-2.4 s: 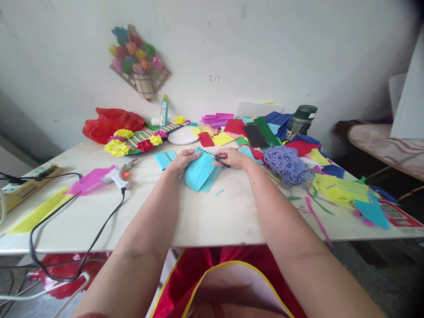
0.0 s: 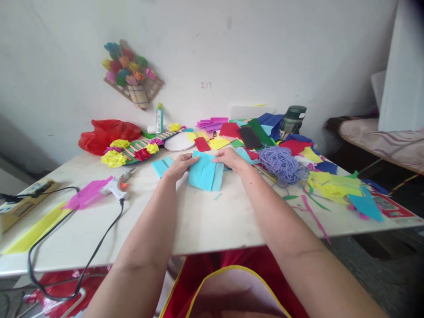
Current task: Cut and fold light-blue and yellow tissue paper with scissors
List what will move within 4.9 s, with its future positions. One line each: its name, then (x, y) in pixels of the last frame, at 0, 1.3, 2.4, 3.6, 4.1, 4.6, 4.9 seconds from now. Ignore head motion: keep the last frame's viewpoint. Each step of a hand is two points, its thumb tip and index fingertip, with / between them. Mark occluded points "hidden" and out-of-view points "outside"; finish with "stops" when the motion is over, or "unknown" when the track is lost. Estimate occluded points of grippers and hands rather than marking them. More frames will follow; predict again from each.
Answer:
light-blue tissue paper stack: (206, 171) (203, 168) (200, 167) (202, 169) (200, 170) (197, 167) (199, 166)
left hand: (200, 160)/(199, 163) (200, 167)/(195, 170) (197, 163)/(196, 166) (198, 165)/(199, 166) (194, 157)/(191, 164) (192, 151)/(190, 159) (192, 150)/(191, 159)
right hand: (211, 162)/(214, 161) (214, 150)/(214, 157) (210, 158)/(214, 158) (215, 148)/(214, 154) (208, 156)/(211, 156) unknown

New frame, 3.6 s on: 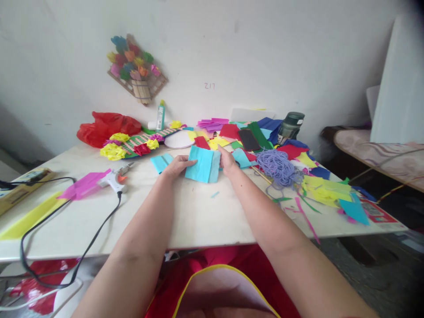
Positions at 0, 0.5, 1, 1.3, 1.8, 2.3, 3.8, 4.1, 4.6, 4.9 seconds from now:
light-blue tissue paper stack: (203, 165) (202, 166) (200, 163) (201, 162) (204, 160) (172, 145) (204, 174) stops
folded light-blue tissue paper: (162, 163) (162, 163) (162, 163) (162, 163) (162, 163) (162, 163) (164, 161) (176, 150) (196, 154) (202, 157)
left hand: (198, 162)/(198, 164) (194, 155)/(190, 161) (192, 149)/(189, 157) (193, 148)/(190, 156) (201, 155)/(198, 158) (164, 144)/(163, 149) (168, 159)/(160, 156) (180, 148)/(178, 148) (202, 157)/(203, 152) (205, 158)/(204, 153)
right hand: (215, 147)/(214, 153) (208, 155)/(210, 155) unknown

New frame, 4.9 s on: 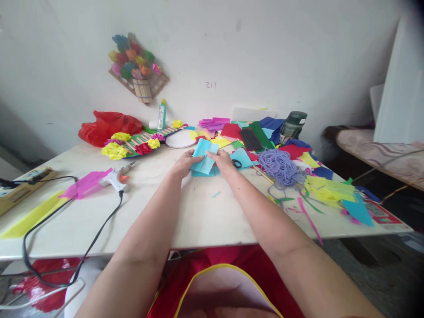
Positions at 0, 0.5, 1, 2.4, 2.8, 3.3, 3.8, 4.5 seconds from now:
left hand: (206, 158)/(205, 152) (200, 148)/(205, 153) (199, 156)/(197, 148) (202, 157)/(203, 156) (202, 158)/(202, 158) (190, 143)/(200, 147) (197, 155)/(199, 151) (200, 154)/(200, 148)
right hand: (206, 150)/(207, 152) (207, 154)/(209, 153) (212, 154)/(212, 152) (209, 154)/(212, 152) (209, 154)/(212, 152) (214, 150)/(216, 148) (213, 150)/(215, 151) (214, 146)/(214, 153)

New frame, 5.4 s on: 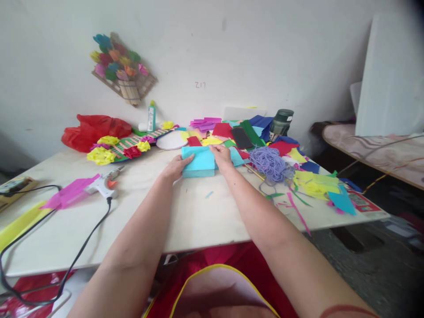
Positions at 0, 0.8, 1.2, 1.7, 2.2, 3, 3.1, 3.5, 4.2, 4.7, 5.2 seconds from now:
black-handled scissors: hidden (221, 158) (221, 156) (213, 152) (208, 157) stops
folded light-blue tissue paper: (198, 158) (187, 155) stops
left hand: (195, 156)/(198, 155) (182, 150)/(183, 148) (181, 150)/(182, 148) (181, 151)/(182, 149) (181, 151)/(182, 149) (181, 151)/(182, 149) (180, 151)/(182, 149) (181, 151)/(182, 149) (180, 151)/(182, 150) (181, 151)/(182, 149) (184, 152)/(185, 150)
right hand: (210, 144)/(209, 149) (222, 164)/(223, 159) (225, 158)/(224, 155) (208, 151)/(209, 155) (203, 157)/(207, 162) (202, 157)/(206, 162) stops

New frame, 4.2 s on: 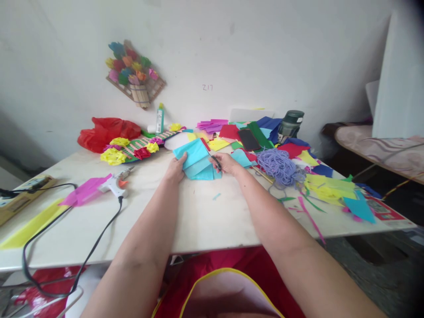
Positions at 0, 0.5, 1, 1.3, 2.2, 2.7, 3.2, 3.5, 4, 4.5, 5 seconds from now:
black-handled scissors: (214, 159) (214, 160) (216, 160) (215, 159) (216, 158) (216, 158) (215, 158) (215, 157) (219, 154) (222, 152) (215, 157)
right hand: (207, 160)/(212, 163) (207, 159)/(213, 163) (208, 158)/(214, 162) (207, 157)/(214, 162) (210, 155)/(215, 161) (210, 155)/(215, 161) (208, 156)/(214, 160) (207, 156)/(212, 160) (212, 153)/(216, 155) (217, 154)/(220, 157) (211, 156)/(214, 160)

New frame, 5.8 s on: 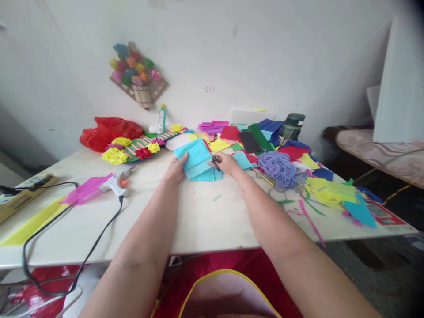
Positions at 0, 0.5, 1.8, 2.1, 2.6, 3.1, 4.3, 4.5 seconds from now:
black-handled scissors: (214, 159) (213, 158) (226, 154) (227, 161) (229, 162) (231, 162) hidden hidden
light-blue tissue paper stack: (208, 175) (208, 175) (208, 175) (208, 175) (208, 175) (200, 172) (206, 171) (206, 170)
folded light-blue tissue paper: (193, 158) (193, 158) (192, 157) (188, 155) (165, 161) (158, 169) stops
left hand: (190, 153)/(191, 151) (190, 153)/(191, 151) (187, 152)/(188, 149) (183, 151)/(183, 150) (158, 156)/(154, 157) (197, 161)/(191, 164) (201, 171)/(194, 169) (201, 171)/(194, 169)
right hand: (210, 163)/(212, 162) (209, 162)/(211, 161) (223, 158)/(226, 158) (228, 164)/(231, 161) (222, 159)/(220, 156) (211, 168)/(207, 165) (228, 159)/(224, 153) (225, 161)/(222, 156)

